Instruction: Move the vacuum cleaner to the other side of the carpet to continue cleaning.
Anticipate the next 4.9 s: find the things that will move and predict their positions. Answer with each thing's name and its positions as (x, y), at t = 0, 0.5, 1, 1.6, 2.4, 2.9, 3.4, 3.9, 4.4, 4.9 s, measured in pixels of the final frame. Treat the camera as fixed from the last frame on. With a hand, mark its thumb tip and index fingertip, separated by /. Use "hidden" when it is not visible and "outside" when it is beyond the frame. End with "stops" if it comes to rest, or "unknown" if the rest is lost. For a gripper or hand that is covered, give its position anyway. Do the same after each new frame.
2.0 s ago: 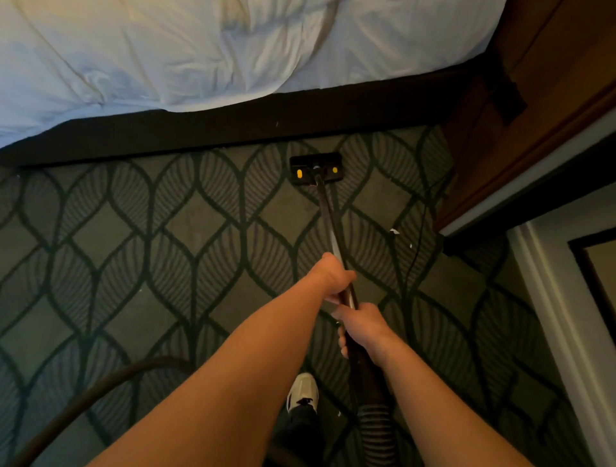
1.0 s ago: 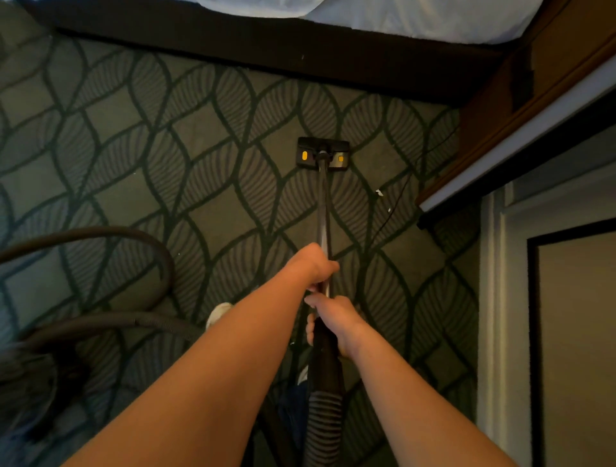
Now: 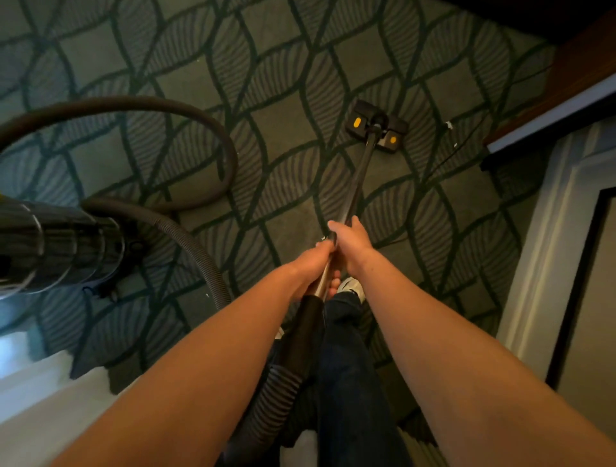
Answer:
vacuum wand with floor nozzle and hose: (350, 204) (312, 265) (276, 336) (252, 395) (278, 428) (273, 388) (333, 209) (455, 108) (491, 136) (463, 185)
left hand: (334, 241)/(343, 268) (291, 306)/(297, 351) (241, 399)/(238, 464) (230, 451)/outside outside (229, 463)/outside (305, 260)/(316, 310) (439, 136)/(449, 174) (474, 157)/(470, 193) (444, 210)/(440, 245)
right hand: (328, 225)/(351, 217) (290, 290)/(319, 269) (245, 376)/(282, 345) (236, 405)/(249, 393) (256, 451)/(269, 433) (251, 401)/(278, 359) (311, 238)/(342, 219) (430, 135)/(448, 127) (461, 162)/(464, 159) (433, 208)/(448, 200)

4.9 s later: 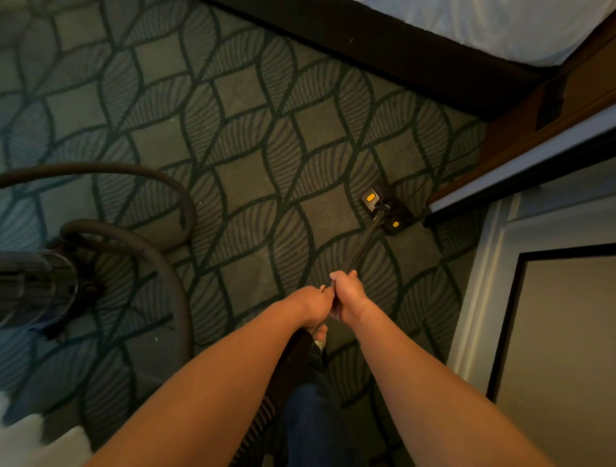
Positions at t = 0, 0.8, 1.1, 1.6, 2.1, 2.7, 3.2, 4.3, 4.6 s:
vacuum wand with floor nozzle and hose: (353, 262) (187, 353) (142, 401) (70, 432) outside outside outside (113, 316) (123, 319)
left hand: (329, 286)/(326, 317) (136, 386)/(114, 429) (82, 443)/outside outside outside outside outside (89, 363)/(99, 361) (106, 359)/(126, 343)
right hand: (331, 280)/(352, 270) (158, 369)/(196, 352) (106, 421)/(153, 396) (38, 448)/(88, 424) outside outside outside/(53, 304) (116, 357)/(141, 335) (135, 363)/(158, 342)

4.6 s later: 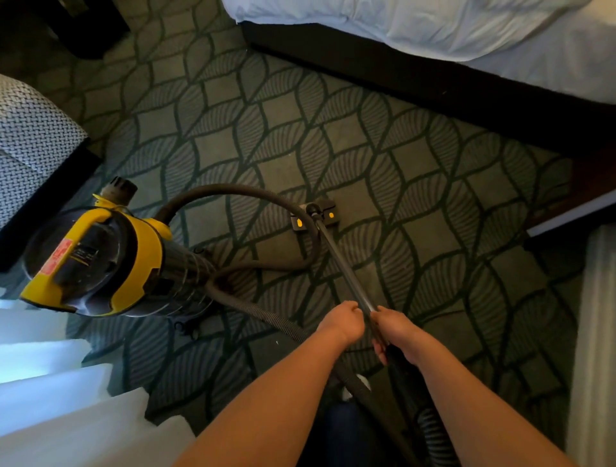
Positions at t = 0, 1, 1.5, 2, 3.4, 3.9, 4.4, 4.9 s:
vacuum wand with floor nozzle and hose: (353, 282) (456, 297) (397, 184) (319, 116) (382, 173) (397, 182) (399, 212) (388, 212)
left hand: (357, 308)/(354, 303) (496, 315)/(459, 300) (425, 205)/(403, 198) (342, 134)/(336, 134) (406, 188)/(399, 194) (408, 197)/(405, 197) (402, 214)/(414, 221) (381, 206)/(387, 220)
right hand: (376, 315)/(376, 305) (511, 331)/(497, 339) (430, 213)/(419, 222) (337, 141)/(334, 141) (408, 199)/(403, 201) (411, 206)/(416, 211) (408, 223)/(407, 220) (390, 234)/(389, 237)

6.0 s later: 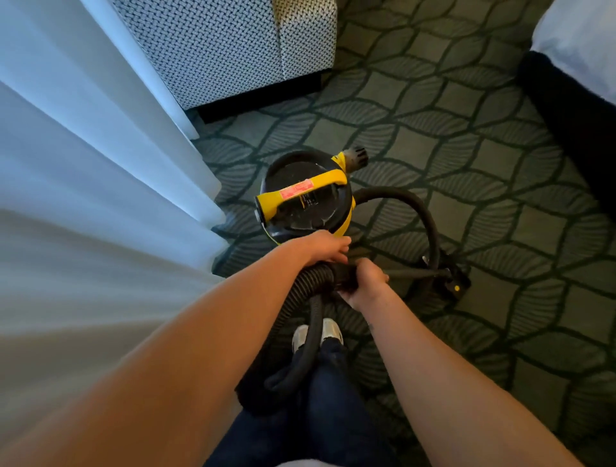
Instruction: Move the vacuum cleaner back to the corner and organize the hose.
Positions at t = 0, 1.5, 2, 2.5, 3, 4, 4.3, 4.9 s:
vacuum wand with floor nozzle and hose: (390, 274) (344, 249) (341, 249) (337, 254) (348, 251) (418, 280) (455, 300) (523, 322)
left hand: (349, 240)/(349, 256) (271, 196)/(260, 216) (273, 199)/(261, 218) (274, 197)/(260, 216) (276, 211)/(240, 201) (412, 247)/(396, 242) (456, 285)/(437, 289) (525, 302)/(536, 312)
right hand: (355, 268)/(379, 272) (295, 247)/(314, 254) (293, 250)/(310, 256) (288, 254)/(305, 261) (300, 249)/(322, 255) (381, 267)/(394, 271) (425, 284)/(418, 284) (486, 323)/(482, 324)

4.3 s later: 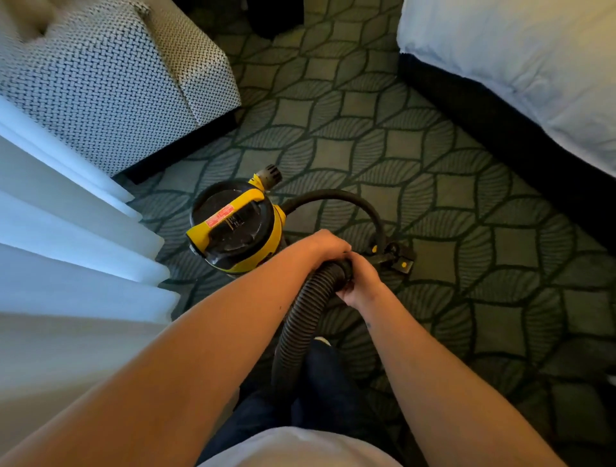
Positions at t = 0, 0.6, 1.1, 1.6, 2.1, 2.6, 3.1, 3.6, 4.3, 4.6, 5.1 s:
vacuum wand with floor nozzle and hose: (364, 262) (407, 258) (342, 234) (308, 223) (311, 231) (335, 241) (374, 270) (437, 345) (573, 466) outside outside
yellow and black canister vacuum cleaner: (237, 227) (237, 227) (237, 227) (233, 221) (234, 226) (241, 237) (272, 281) (328, 383) outside outside outside
left hand: (350, 248)/(341, 257) (400, 243)/(405, 247) (302, 213)/(299, 218) (250, 207)/(231, 195) (250, 207)/(238, 203) (262, 217)/(248, 215) (288, 254)/(272, 257) (348, 352)/(331, 360) outside outside outside
right hand: (334, 257)/(337, 260) (382, 270)/(380, 272) (313, 237)/(314, 240) (278, 226)/(280, 229) (284, 237)/(283, 237) (308, 251)/(310, 249) (347, 285)/(355, 283) (412, 369)/(424, 371) outside outside outside

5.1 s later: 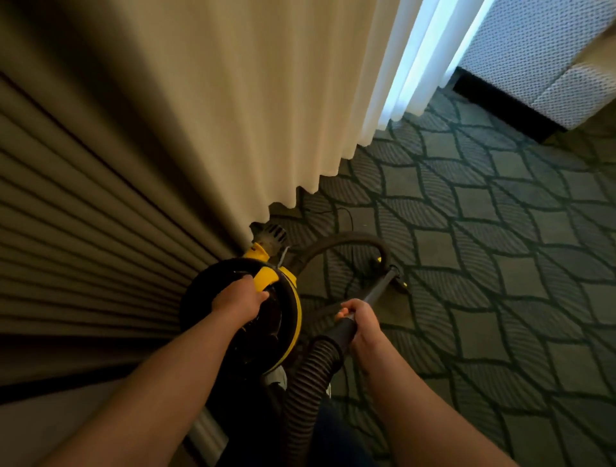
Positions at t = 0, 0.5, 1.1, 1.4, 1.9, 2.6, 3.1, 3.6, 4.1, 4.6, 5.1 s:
vacuum wand with floor nozzle and hose: (371, 297) (336, 326) (311, 340) (318, 350) (338, 354) (364, 380) (319, 413) outside outside (212, 452) (203, 448)
yellow and black canister vacuum cleaner: (243, 314) (227, 351) (205, 367) (220, 366) (217, 365) (223, 369) stops
left hand: (265, 288)/(251, 287) (243, 334)/(231, 328) (218, 353)/(207, 345) (238, 353)/(229, 346) (245, 349)/(225, 332) (338, 398)/(319, 440) outside/(278, 460) outside outside outside (156, 440)/(127, 453)
right hand: (338, 309)/(341, 307) (306, 343)/(310, 343) (283, 354)/(281, 362) (288, 368)/(291, 376) (312, 369)/(310, 375) (336, 375)/(336, 379) (334, 416)/(320, 381) outside/(257, 457) outside/(208, 437) (218, 446)/(230, 417) (193, 459)/(208, 430)

